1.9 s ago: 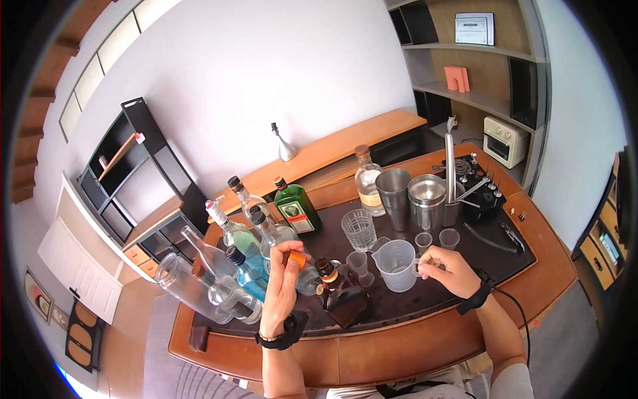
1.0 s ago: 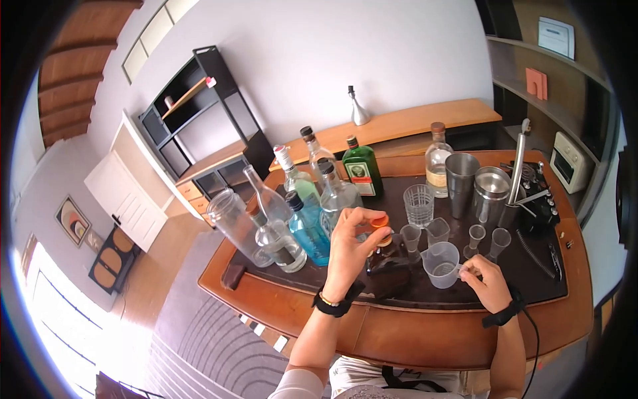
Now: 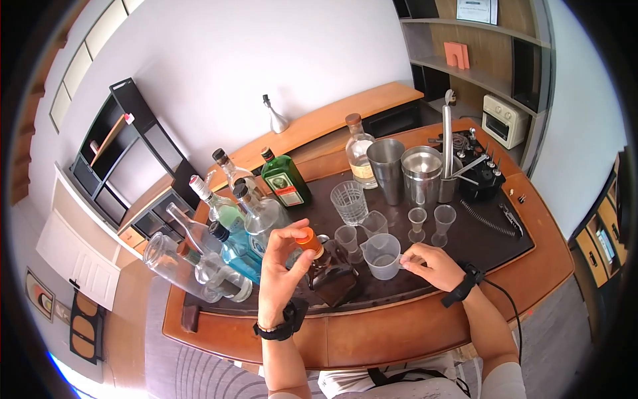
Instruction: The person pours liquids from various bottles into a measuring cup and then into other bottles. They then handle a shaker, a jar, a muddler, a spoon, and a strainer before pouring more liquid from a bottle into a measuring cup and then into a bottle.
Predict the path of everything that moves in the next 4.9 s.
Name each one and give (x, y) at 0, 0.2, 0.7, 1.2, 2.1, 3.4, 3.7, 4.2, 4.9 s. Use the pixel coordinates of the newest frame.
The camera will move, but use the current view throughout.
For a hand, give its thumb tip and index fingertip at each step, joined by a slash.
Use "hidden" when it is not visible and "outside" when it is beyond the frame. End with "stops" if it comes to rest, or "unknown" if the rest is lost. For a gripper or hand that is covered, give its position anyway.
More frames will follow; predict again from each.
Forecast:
orange bottle cap: (307, 239) (306, 238) (305, 237) (303, 238) (303, 238) (265, 116) (288, 130) (300, 144) (300, 149)
square brown liqueur bottle: (332, 276) (332, 276) (332, 276) (332, 276) (333, 276) (310, 161) (317, 166) (325, 175) (322, 177)
left hand: (315, 251)/(304, 235) (315, 249)/(302, 235) (310, 246)/(304, 235) (316, 244)/(301, 224) (317, 247)/(311, 231) (280, 117)/(271, 114) (301, 129)/(288, 126) (311, 143)/(301, 142) (313, 147)/(300, 146)

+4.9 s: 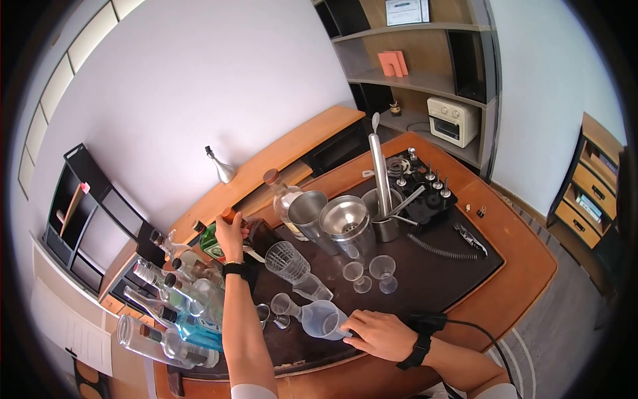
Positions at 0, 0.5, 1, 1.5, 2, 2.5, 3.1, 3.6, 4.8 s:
steel shaker strainer lid: (344, 216) (344, 216) (344, 216) (344, 216) (344, 216) (344, 216) (340, 215) (338, 212) (246, 326)
left hand: (239, 212)/(228, 212) (262, 309)/(264, 323) (257, 328)/(270, 340) outside outside outside outside/(169, 380) (183, 387)/(178, 372) (280, 356)/(205, 294)
right hand: (347, 340)/(349, 330) (348, 335)/(345, 326) (341, 239)/(341, 203) (320, 241)/(322, 203) (334, 235)/(333, 201) (329, 241)/(330, 200) (333, 239)/(342, 223) (336, 229)/(347, 220) (261, 362)/(262, 345)

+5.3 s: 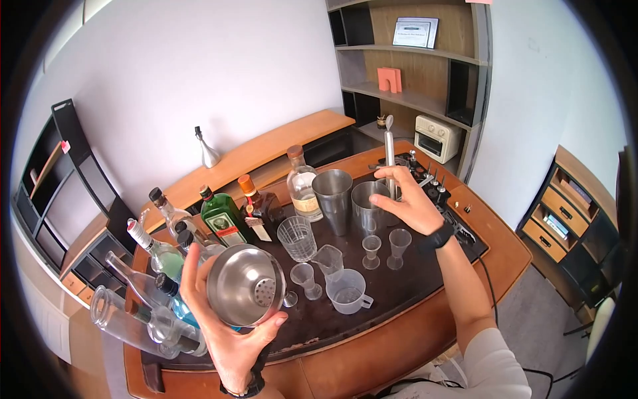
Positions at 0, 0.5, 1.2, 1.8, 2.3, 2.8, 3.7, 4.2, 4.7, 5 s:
steel shaker strainer lid: (245, 285) (235, 298) (226, 292) (239, 283) (242, 280) (256, 280) (291, 283) (270, 285) (300, 309) (297, 318)
steel shaker cup: (370, 206) (367, 207) (401, 241) (391, 269) stops
left hand: (295, 312)/(189, 249) (291, 329)/(174, 259) (278, 318)/(163, 258) (289, 306)/(183, 249) (290, 304)/(189, 247) (301, 304)/(212, 243) (319, 311)/(247, 248) (310, 316)/(211, 252) (319, 329)/(272, 280) (313, 335)/(280, 290)
right hand: (373, 201)/(379, 177) (359, 217)/(370, 172) (401, 270)/(402, 187) (387, 293)/(385, 235) (384, 297)/(382, 235) (386, 317)/(382, 270) (413, 271)/(414, 244) (389, 293)/(396, 230) stops

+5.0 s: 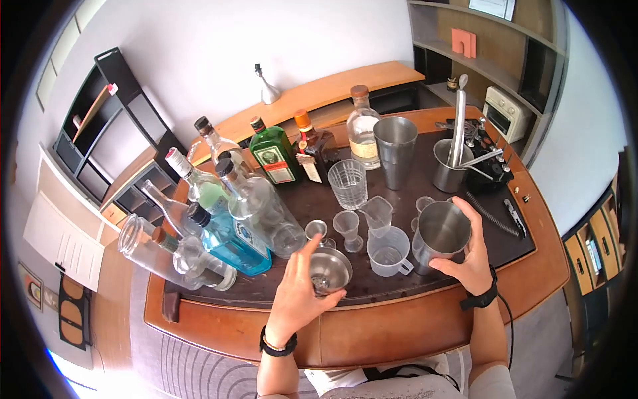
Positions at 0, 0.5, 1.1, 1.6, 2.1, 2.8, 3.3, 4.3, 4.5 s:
steel shaker strainer lid: (328, 271) (333, 275) (308, 268) stops
large clear glass jar: (155, 250) (155, 250) (155, 250) (156, 253) (154, 255) (122, 273) (145, 327) (453, 244) (504, 235)
left hand: (340, 293)/(318, 236) (337, 294)/(333, 246) (256, 297)/(221, 260) (142, 249)/(124, 240) (141, 248)/(129, 245) (97, 272)/(88, 275) (104, 364)/(87, 335) (368, 351)/(349, 272) (494, 332)/(472, 231)
right hand: (429, 266)/(456, 201) (430, 264)/(456, 197) (429, 264)/(455, 197) (429, 266)/(455, 200) (430, 266)/(454, 202) (431, 266)/(455, 201) (457, 303)/(502, 223) (543, 309)/(512, 257) (568, 280)/(547, 245)

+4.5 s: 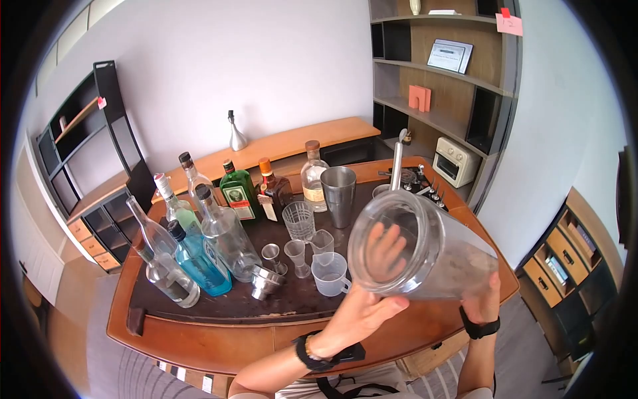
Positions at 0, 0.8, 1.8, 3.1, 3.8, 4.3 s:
large clear glass jar: (424, 247) (453, 236) (457, 233) (455, 231) stops
left hand: (403, 298)/(378, 234) (398, 257)/(409, 225) (394, 256)/(412, 231) (385, 257)/(411, 230) (374, 262)/(415, 229) (373, 262)/(416, 230)
right hand: (497, 275)/(472, 254) (525, 249)/(512, 233) (532, 242)/(523, 219) (531, 236)/(523, 207) (530, 235)/(525, 200) (531, 235)/(527, 197)

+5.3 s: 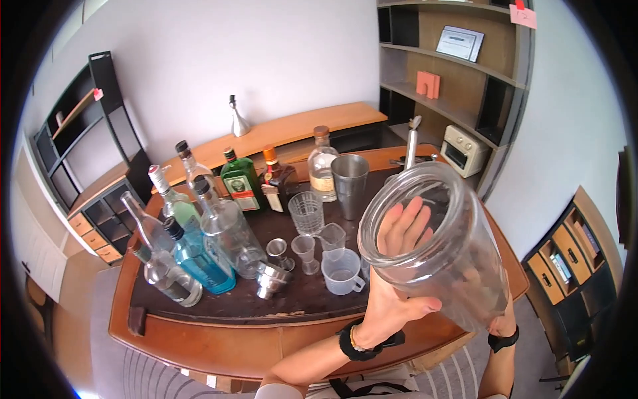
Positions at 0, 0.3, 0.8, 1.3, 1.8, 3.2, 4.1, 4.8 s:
large clear glass jar: (439, 244) (378, 252) (179, 318) (109, 298) (132, 304) (212, 267) stops
left hand: (440, 313)/(398, 204) (377, 335)/(318, 215) (148, 368)/(137, 313) (105, 292)/(72, 289) (118, 301)/(93, 294) (228, 270)/(173, 241) (200, 291)/(122, 268) (318, 230)/(319, 217)
right hand: (495, 320)/(489, 258) (450, 346)/(438, 268) (407, 355)/(390, 282) (421, 337)/(410, 277) (414, 328)/(405, 280) (406, 330)/(398, 292) (458, 233)/(448, 207) (400, 161)/(408, 141)

